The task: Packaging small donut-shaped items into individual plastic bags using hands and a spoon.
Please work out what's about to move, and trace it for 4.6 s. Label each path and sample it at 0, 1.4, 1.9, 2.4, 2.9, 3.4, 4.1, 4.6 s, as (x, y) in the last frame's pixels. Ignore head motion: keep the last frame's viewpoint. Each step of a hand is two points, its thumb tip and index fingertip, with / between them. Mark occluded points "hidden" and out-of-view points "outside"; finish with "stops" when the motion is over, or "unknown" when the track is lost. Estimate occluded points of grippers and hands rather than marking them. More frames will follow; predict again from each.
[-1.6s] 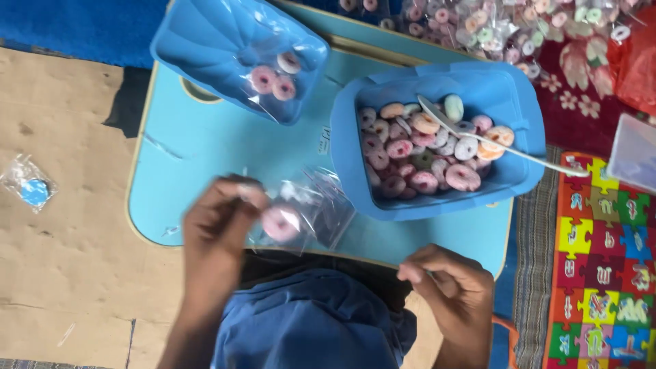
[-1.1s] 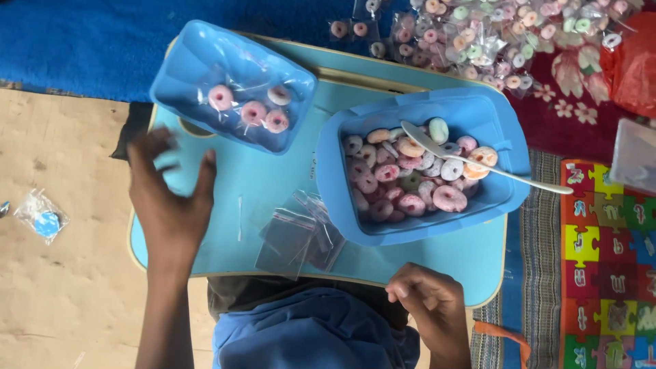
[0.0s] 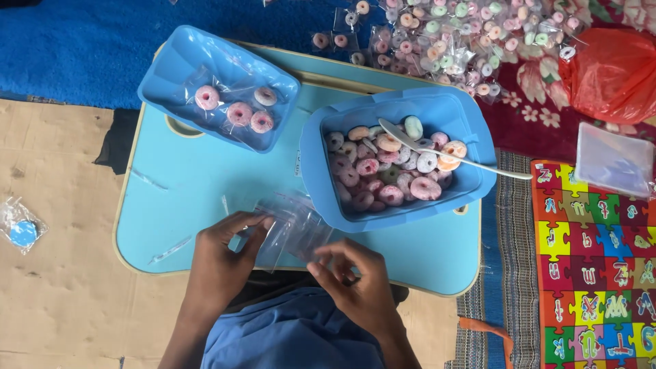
white plastic spoon: (449, 157) (446, 154) (505, 147) (492, 124) (499, 139) (452, 193) (450, 211) (457, 215)
small clear plastic bag: (285, 232) (320, 241) (317, 227) (315, 225) (315, 223) (324, 226) (331, 240) (342, 235)
pink donut-shaped piece: hidden hidden hidden (427, 123) (423, 128) (362, 201) (349, 225) (354, 228)
left hand: (270, 226)/(273, 220) (307, 253)/(313, 256) (303, 239)/(310, 241) (300, 236)/(306, 244) (302, 232)/(300, 238) (319, 229)/(321, 245) (329, 240)/(328, 243) (337, 239)/(328, 223)
right hand: (311, 265)/(314, 260) (501, 160)/(499, 201) (542, 173)/(533, 185) (538, 121)/(528, 156) (555, 131)/(543, 156) (524, 178)/(511, 204) (518, 199)/(519, 234) (521, 202)/(527, 242)

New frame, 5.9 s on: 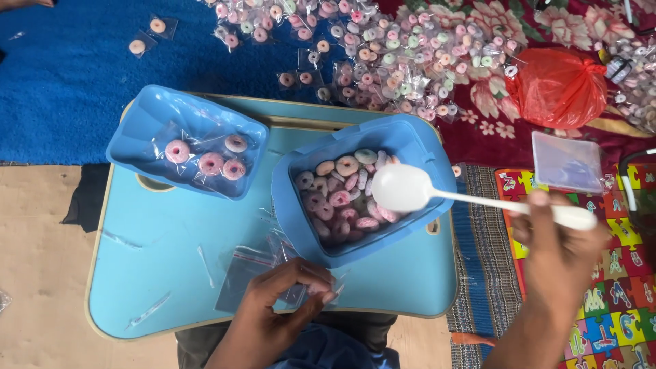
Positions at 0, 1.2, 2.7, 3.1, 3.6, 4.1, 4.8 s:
white plastic spoon: (480, 201) (418, 190) stops
small clear plastic bag: (319, 289) (333, 307) (332, 320) (332, 319) (331, 325) (329, 324) (325, 318)
pink donut-shaped piece: (319, 292) (332, 308) (330, 319) (330, 322) (326, 329) (327, 328) (321, 324)
left hand: (330, 294)/(329, 295) (327, 292)/(332, 288) (327, 308)/(328, 312) (328, 305)/(331, 307) (327, 303)/(327, 314) (316, 293)/(324, 303) (317, 286)/(313, 304)
right hand: (534, 196)/(517, 214) (333, 300)/(328, 302) (339, 305)/(340, 309) (345, 299)/(339, 294) (341, 297)/(336, 301) (347, 295)/(338, 292) (350, 289)/(340, 289)

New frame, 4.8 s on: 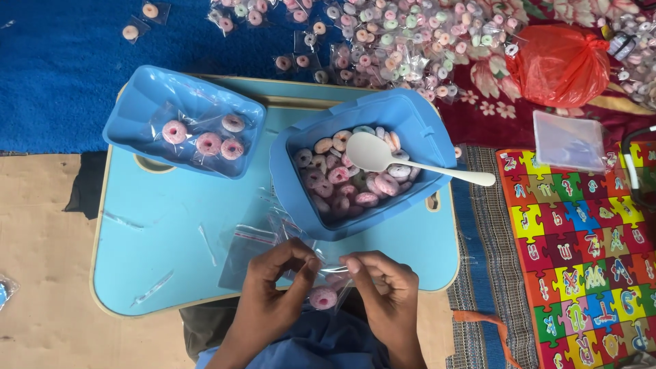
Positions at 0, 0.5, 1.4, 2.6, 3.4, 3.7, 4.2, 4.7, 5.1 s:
small clear plastic bag: (326, 290) (324, 287) (337, 281) (296, 261) (300, 274) (314, 278) (331, 291) (327, 289) (329, 296)
pink donut-shaped piece: (323, 298) (320, 298) (336, 285) (297, 270) (301, 285) (316, 288) (335, 297) (329, 294) (332, 301)
left hand: (317, 259)/(314, 276) (314, 256)/(314, 270) (327, 267)/(326, 277) (271, 251)/(282, 258) (279, 262)/(287, 269) (292, 262)/(300, 269) (301, 269)/(312, 278) (303, 263)/(307, 260) (301, 265)/(312, 264)
right hand: (350, 261)/(340, 263) (337, 279)/(346, 270) (365, 258)/(362, 255) (502, 277)/(492, 268) (496, 260)/(507, 254) (504, 252)/(496, 244) (344, 268)/(338, 258) (344, 264)/(340, 254) (350, 265)/(348, 260)

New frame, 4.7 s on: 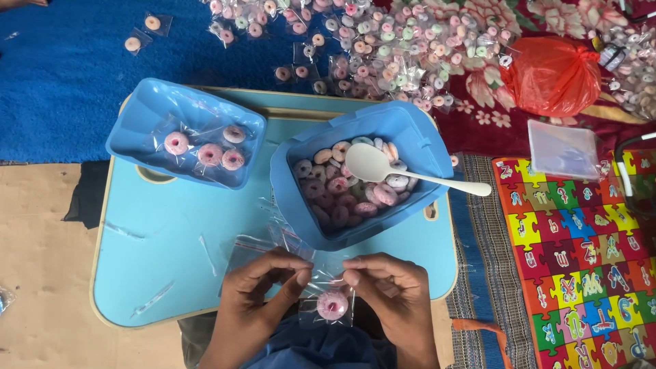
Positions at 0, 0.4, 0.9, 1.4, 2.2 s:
small clear plastic bag: (330, 299) (332, 306) (341, 310) (335, 297) (299, 301)
pink donut-shaped piece: (332, 304) (335, 311) (344, 315) (335, 301) (301, 307)
left hand: (306, 274)/(311, 271) (305, 276)/(316, 275) (316, 300)/(329, 301) (303, 294)/(322, 284) (275, 282)/(280, 288)
right hand: (347, 274)/(343, 264) (353, 275)/(351, 270) (364, 287)/(362, 282) (346, 283)/(348, 277) (343, 281)/(347, 255)

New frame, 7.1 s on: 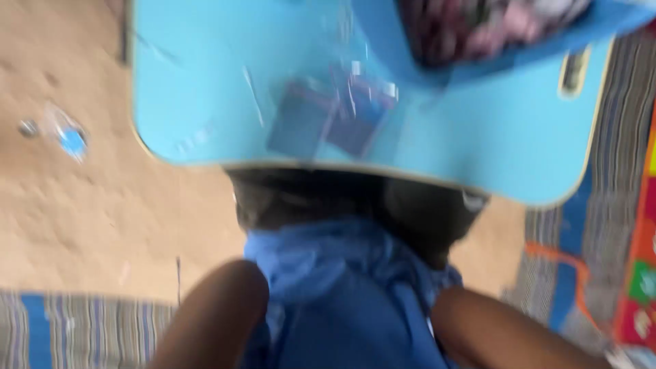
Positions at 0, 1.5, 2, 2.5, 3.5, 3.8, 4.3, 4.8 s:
small clear plastic bag: hidden (301, 120) (301, 120) (301, 120) (301, 120) (301, 120) (301, 104) (302, 40)

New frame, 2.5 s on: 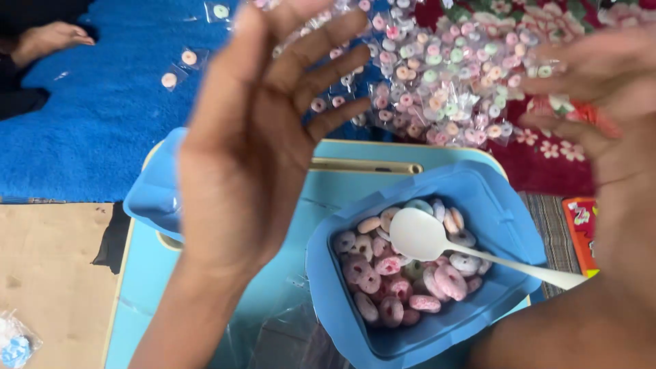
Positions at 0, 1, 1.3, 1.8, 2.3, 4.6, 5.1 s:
small clear plastic bag: (278, 362) (278, 362) (278, 362) (278, 356) (278, 333) (373, 237) (369, 240)
left hand: (242, 33)/(334, 3) (396, 204)/(388, 70) (260, 317)/(253, 308) (256, 336)/(260, 318) (245, 328)/(248, 326) (352, 230)/(355, 230) (350, 233)/(354, 230)
right hand: (640, 105)/(573, 62) (447, 212)/(501, 67) (502, 175)/(526, 102) (477, 191)/(491, 115) (455, 215)/(465, 125) unknown

